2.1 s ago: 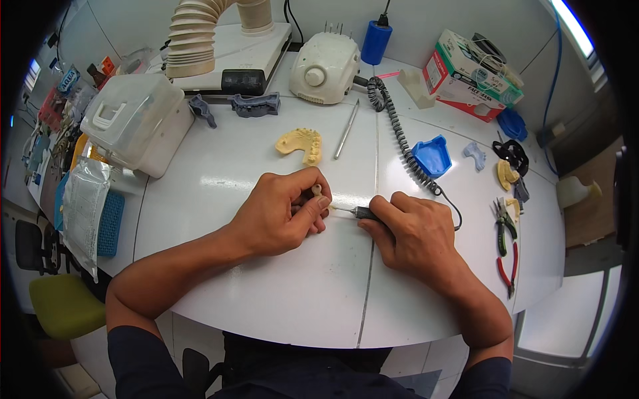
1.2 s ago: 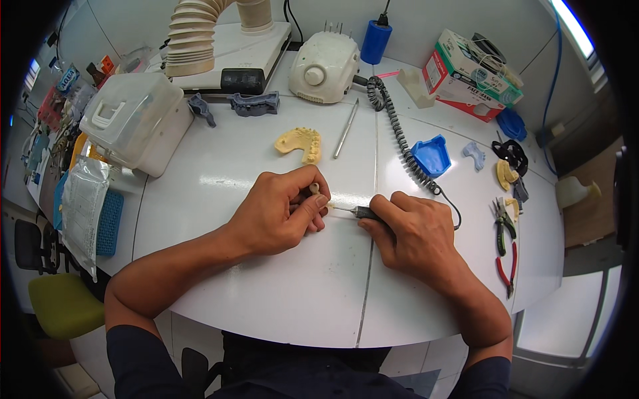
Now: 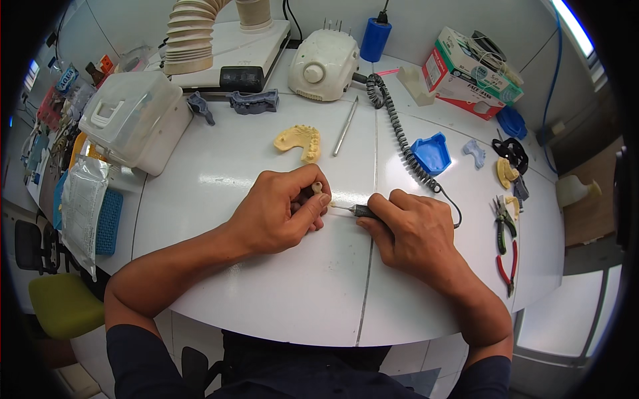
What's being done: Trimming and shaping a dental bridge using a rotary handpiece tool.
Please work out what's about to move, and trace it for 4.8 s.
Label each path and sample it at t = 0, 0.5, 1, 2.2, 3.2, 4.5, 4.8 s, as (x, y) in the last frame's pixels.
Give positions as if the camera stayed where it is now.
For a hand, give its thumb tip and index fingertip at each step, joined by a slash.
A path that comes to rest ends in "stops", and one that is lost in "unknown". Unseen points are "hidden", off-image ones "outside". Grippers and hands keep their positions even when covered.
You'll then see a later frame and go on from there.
ivory dental bridge: (321, 195) (320, 193) (330, 181) (312, 180) (312, 184) (317, 186) (324, 187)
dark rotary handpiece with coiled cord: (366, 210) (369, 203) (377, 194) (376, 194) (376, 194) (367, 206) (366, 207)
left hand: (324, 197)/(324, 202) (321, 196)/(321, 199) (311, 194)/(326, 178) (302, 192)/(309, 177) (304, 188)/(311, 164) (312, 194)/(320, 181) (315, 196)/(327, 165)
right hand: (363, 223)/(377, 213) (365, 213)/(381, 208) (372, 201)/(386, 200) (370, 201)/(382, 199) (373, 202)/(387, 201) (360, 216)/(378, 213) unknown

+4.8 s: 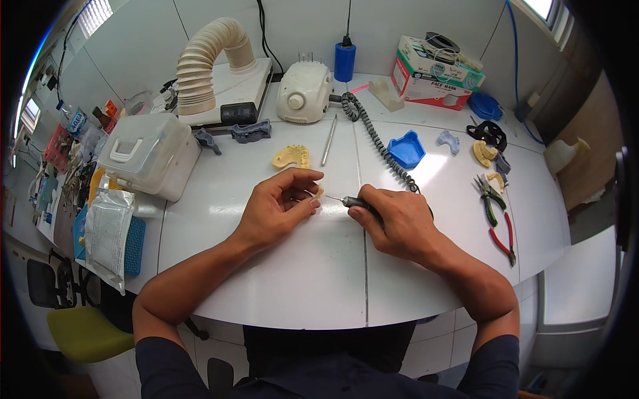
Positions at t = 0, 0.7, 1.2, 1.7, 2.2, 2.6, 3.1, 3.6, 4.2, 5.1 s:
ivory dental bridge: (318, 194) (320, 204) (321, 207) (325, 213) (327, 215) (328, 216) (327, 216) (317, 214) stops
left hand: (312, 202)/(318, 175) (318, 209)/(321, 195) (319, 212)/(319, 199) (320, 210)/(312, 205) (322, 212)/(313, 208) (321, 214)/(315, 209) (320, 213)/(317, 210) (313, 201)/(315, 202) stops

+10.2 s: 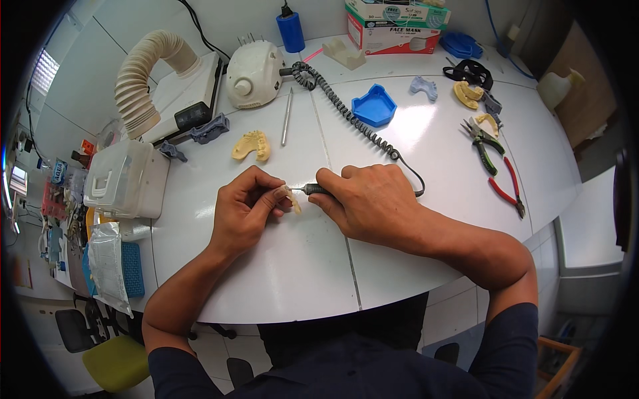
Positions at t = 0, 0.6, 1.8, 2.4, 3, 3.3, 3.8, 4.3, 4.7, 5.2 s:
ivory dental bridge: (293, 199) (282, 194) (275, 183) (273, 180) (288, 184) (298, 194) (308, 186) (307, 184) (307, 185) (309, 191)
dark rotary handpiece with coiled cord: (318, 189) (321, 185) (322, 185) (324, 183) (345, 188) (352, 210) (355, 196) (353, 196) (350, 195) (358, 203)
left hand: (281, 189)/(280, 187) (271, 181)/(272, 178) (260, 172)/(256, 172) (265, 174)/(264, 160) (275, 179)/(276, 167) (283, 191)/(284, 181) (287, 190)/(295, 185) (288, 194)/(294, 179) (291, 201)/(295, 181) (292, 199)/(291, 184)
right hand: (318, 199)/(334, 187) (318, 194)/(335, 186) (319, 195)/(338, 186) (320, 193)/(340, 185) (324, 197)/(333, 179) (324, 206)/(317, 189) (343, 192)/(322, 178) (344, 193)/(321, 181) (344, 193)/(323, 184) (333, 196)/(327, 184)

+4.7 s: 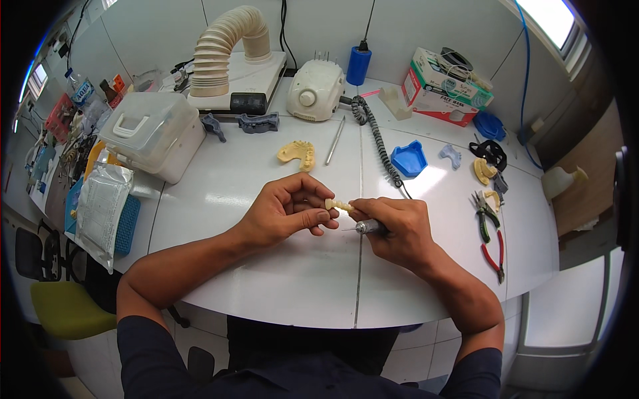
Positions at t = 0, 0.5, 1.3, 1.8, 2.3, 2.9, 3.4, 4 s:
ivory dental bridge: (339, 204) (341, 211) (338, 219) (332, 217) (324, 206) (323, 209) (325, 209) (325, 214)
dark rotary handpiece with coiled cord: (372, 225) (379, 234) (373, 244) (368, 244) (361, 220) (362, 215) (360, 219) (359, 224)
right hand: (365, 222)/(354, 208) (357, 222)/(360, 209) (360, 233)/(353, 216) (345, 237)/(349, 221) (342, 230)/(368, 222) (344, 224)/(373, 221) (343, 228)/(372, 224) (343, 233)/(372, 227)

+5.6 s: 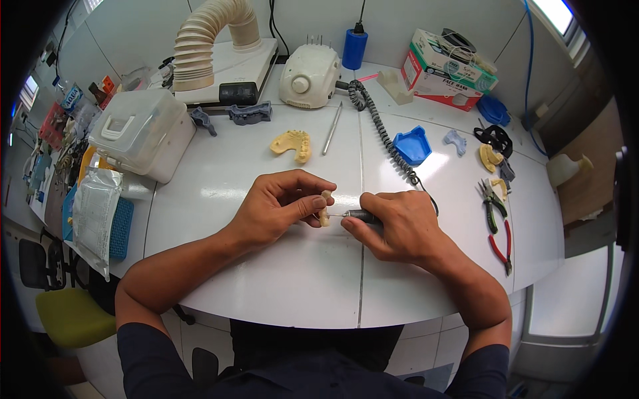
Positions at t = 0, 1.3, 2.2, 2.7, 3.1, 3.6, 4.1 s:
left hand: (322, 202)/(331, 189) (320, 198)/(322, 191) stops

